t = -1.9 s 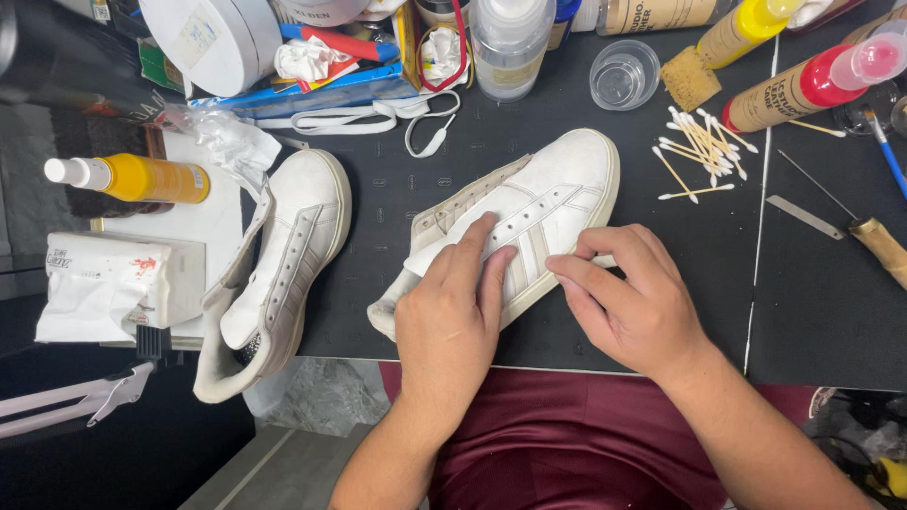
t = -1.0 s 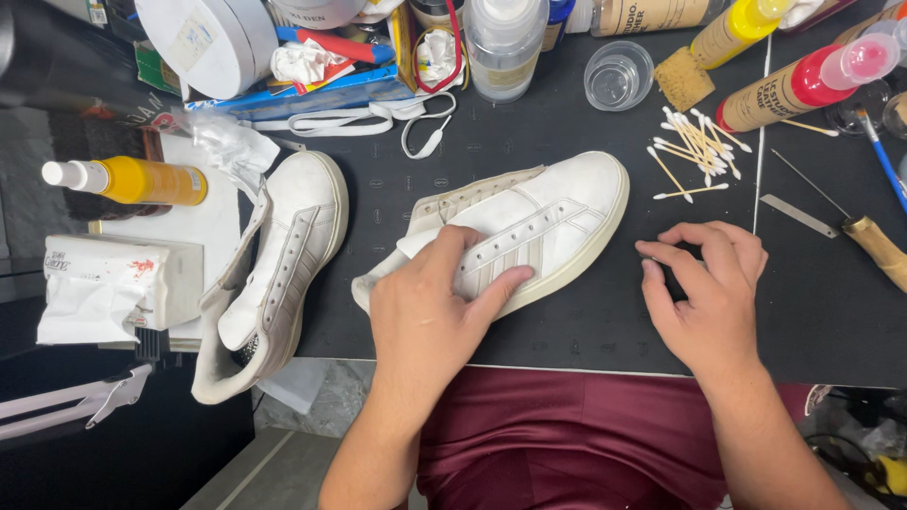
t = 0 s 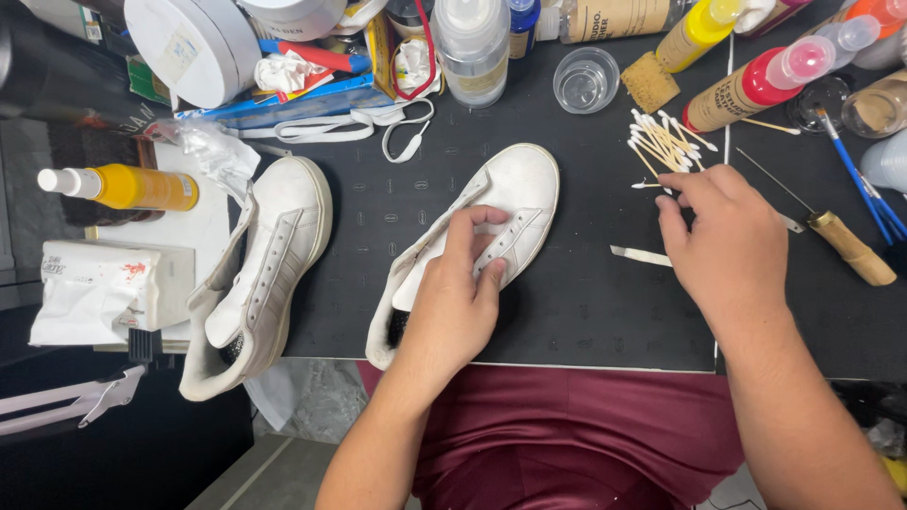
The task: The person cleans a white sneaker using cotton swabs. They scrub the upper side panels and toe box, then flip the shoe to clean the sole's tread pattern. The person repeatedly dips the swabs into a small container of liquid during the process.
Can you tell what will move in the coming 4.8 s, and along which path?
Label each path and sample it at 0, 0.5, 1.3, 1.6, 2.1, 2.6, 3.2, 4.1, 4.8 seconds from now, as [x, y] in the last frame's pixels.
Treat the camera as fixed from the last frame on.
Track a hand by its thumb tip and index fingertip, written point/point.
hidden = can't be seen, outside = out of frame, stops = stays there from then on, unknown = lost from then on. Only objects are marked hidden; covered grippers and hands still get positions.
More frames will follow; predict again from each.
wooden cotton swab: [658, 186] [679, 184] [594, 92] [594, 128] [516, 221] [522, 240] [526, 237] [539, 207] [541, 210]
left hand: [505, 261]/[500, 215] [460, 234]/[456, 184] [476, 255]/[485, 222] [471, 260]/[468, 215] stops
right hand: [663, 203]/[663, 186] [674, 184]/[683, 184] [602, 95]/[609, 97] [611, 134]/[608, 128] [531, 224]/[530, 211] [526, 239]/[524, 229] [534, 239]/[532, 229] [546, 211]/[547, 200] [548, 211]/[551, 203]

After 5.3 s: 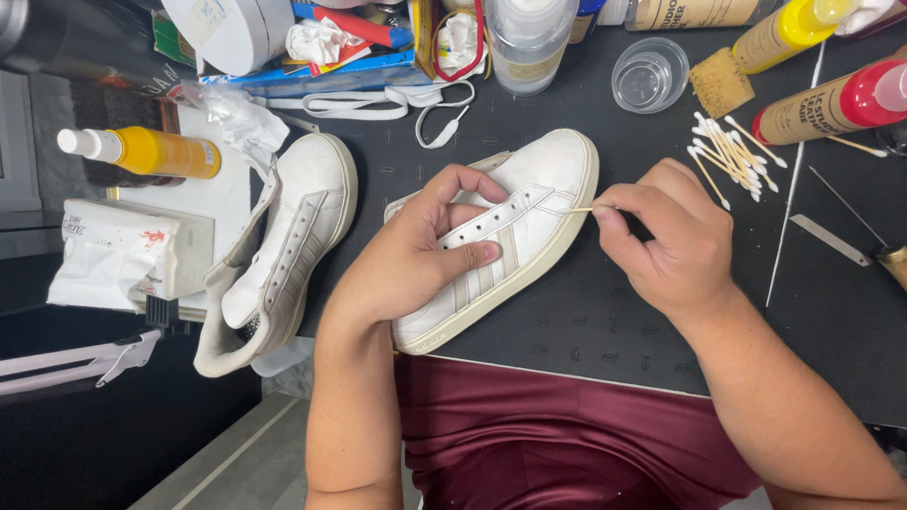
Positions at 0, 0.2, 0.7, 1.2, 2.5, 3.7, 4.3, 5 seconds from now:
white sneaker with beige stripes: [490, 238] [490, 239] [486, 235] [479, 229] [478, 222] stops
wooden cotton swab: [595, 210] [595, 208] [602, 199] [601, 216] [587, 222] [580, 223] stops
left hand: [499, 253]/[500, 204] [499, 254]/[500, 204] [492, 243]/[504, 184] [538, 241]/[544, 194] [531, 229]/[544, 188] stops
right hand: [598, 207]/[604, 200] [599, 206]/[605, 199] [610, 198]/[604, 187] [609, 214]/[606, 201] [590, 226]/[593, 214] [584, 228]/[588, 213] stops

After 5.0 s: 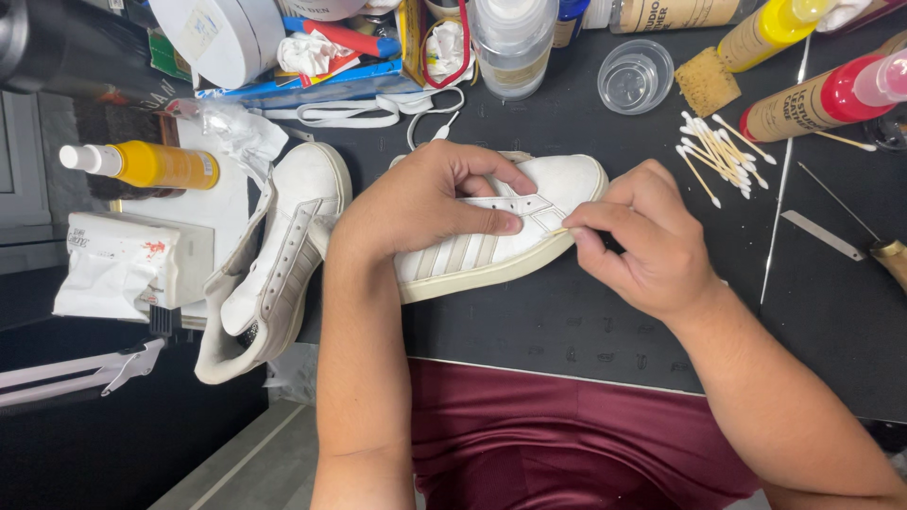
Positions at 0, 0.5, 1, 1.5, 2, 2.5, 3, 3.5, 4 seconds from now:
white sneaker with beige stripes: [463, 227] [465, 227] [465, 228] [463, 226] [462, 227] [462, 229] [462, 233] [490, 260] [503, 263]
wooden cotton swab: [567, 228] [577, 223] [570, 228] [564, 231] [559, 234] [560, 232] [620, 206] [626, 220] [629, 196]
right hand: [572, 231]/[574, 220] [580, 226]/[584, 212] [575, 238]/[578, 222] [569, 237]/[572, 224] [564, 243]/[566, 228] [566, 236]/[567, 225] [606, 209]/[618, 196] [604, 218]/[628, 211] [614, 201]/[629, 189]

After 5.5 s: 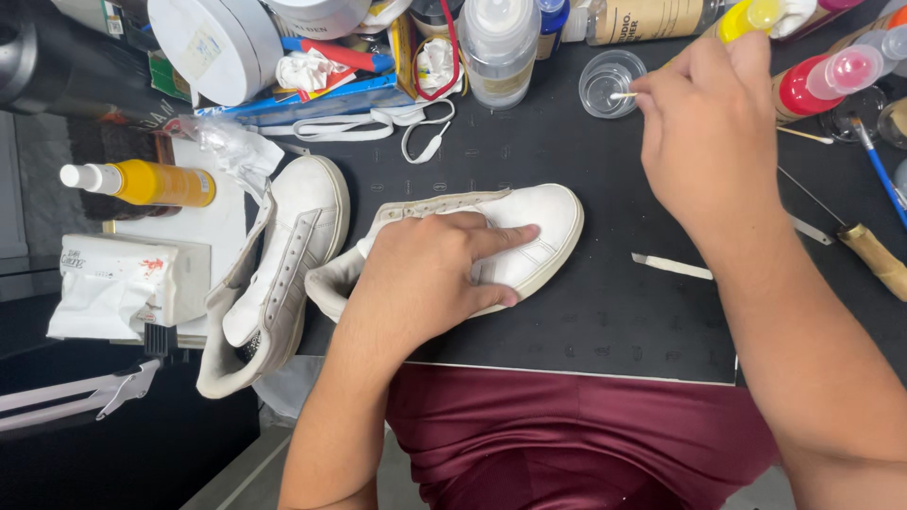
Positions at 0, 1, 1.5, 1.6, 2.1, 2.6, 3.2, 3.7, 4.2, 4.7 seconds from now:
wooden cotton swab: [633, 95] [586, 200] [557, 221] [557, 222] [555, 225] [549, 222] [544, 230] [545, 229] [546, 228] [549, 220]
left hand: [513, 307]/[534, 232] [497, 294]/[515, 221] [493, 288]/[513, 218] [491, 289]/[512, 219] [491, 289]/[514, 220] [493, 288]/[515, 222] [489, 290]/[509, 219] stops
right hand: [651, 108]/[643, 101] [588, 207]/[575, 194] [567, 224]/[558, 210] [566, 225]/[558, 214] [566, 227]/[556, 215] [558, 225]/[550, 214] [562, 230]/[552, 217] [562, 233]/[552, 219] [562, 230]/[555, 218] [565, 222]/[558, 212]

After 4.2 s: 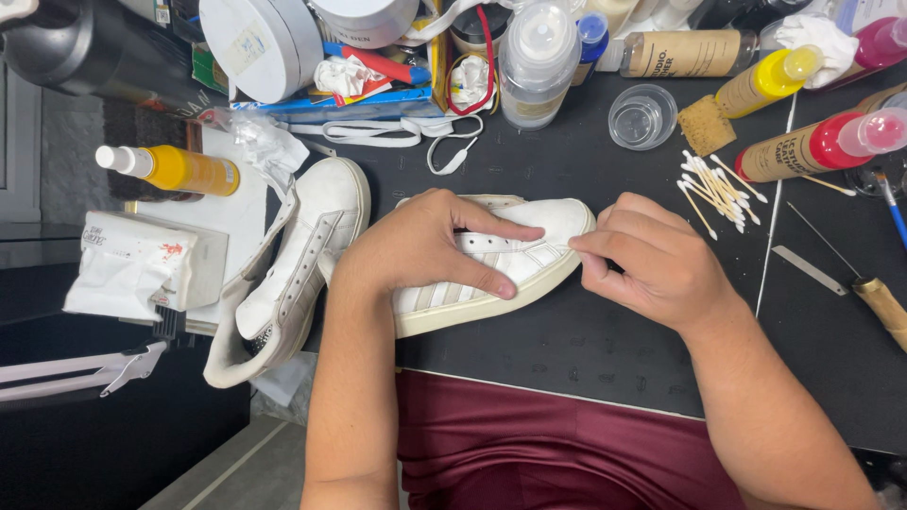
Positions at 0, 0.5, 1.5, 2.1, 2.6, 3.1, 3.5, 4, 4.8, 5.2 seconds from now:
white sneaker with beige stripes: [462, 262] [462, 260] [464, 262] [466, 260] [468, 263] [487, 286] [488, 279] stops
wooden cotton swab: [572, 249] [576, 242] [578, 250] [593, 220] [681, 232] stops
white-handled craft blade: hidden hidden hidden hidden [688, 291] [681, 304] [620, 304] [615, 301] [609, 304] [604, 304]
left hand: [510, 304]/[536, 235] [508, 300]/[533, 234] [509, 301]/[536, 236] [510, 301]/[537, 231] [527, 319]/[541, 219] [531, 362]/[582, 290] [545, 348]/[568, 278] stops
right hand: [585, 251]/[581, 240] [589, 244]/[584, 234] [590, 248]/[586, 239] [599, 227]/[596, 212] [675, 306]/[684, 273] [681, 311]/[678, 295] [612, 319]/[602, 299] [610, 313]/[593, 300] [607, 313]/[592, 299] [603, 313]/[585, 295]

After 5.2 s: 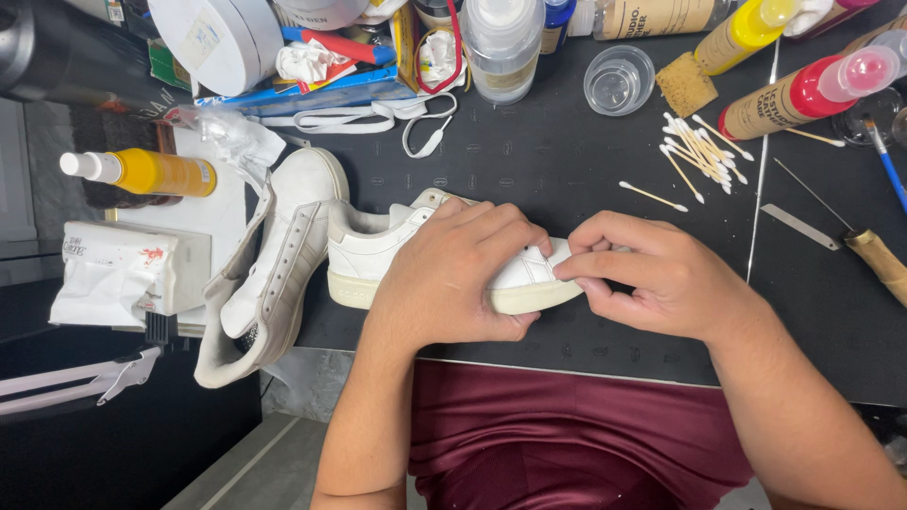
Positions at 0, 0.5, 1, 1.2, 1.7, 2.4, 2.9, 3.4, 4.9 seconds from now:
white-handled craft blade: [582, 278] [587, 263] [589, 264] [588, 264] [584, 270] [586, 260] [585, 256] [586, 255] [576, 275]
right hand: [583, 286]/[562, 270] [592, 269]/[575, 251] [577, 277]/[568, 260] [577, 279]/[565, 261] [574, 282]/[565, 268] [563, 286]/[566, 268] [563, 285]/[564, 268] [569, 278]/[566, 265] [568, 313]/[549, 285]

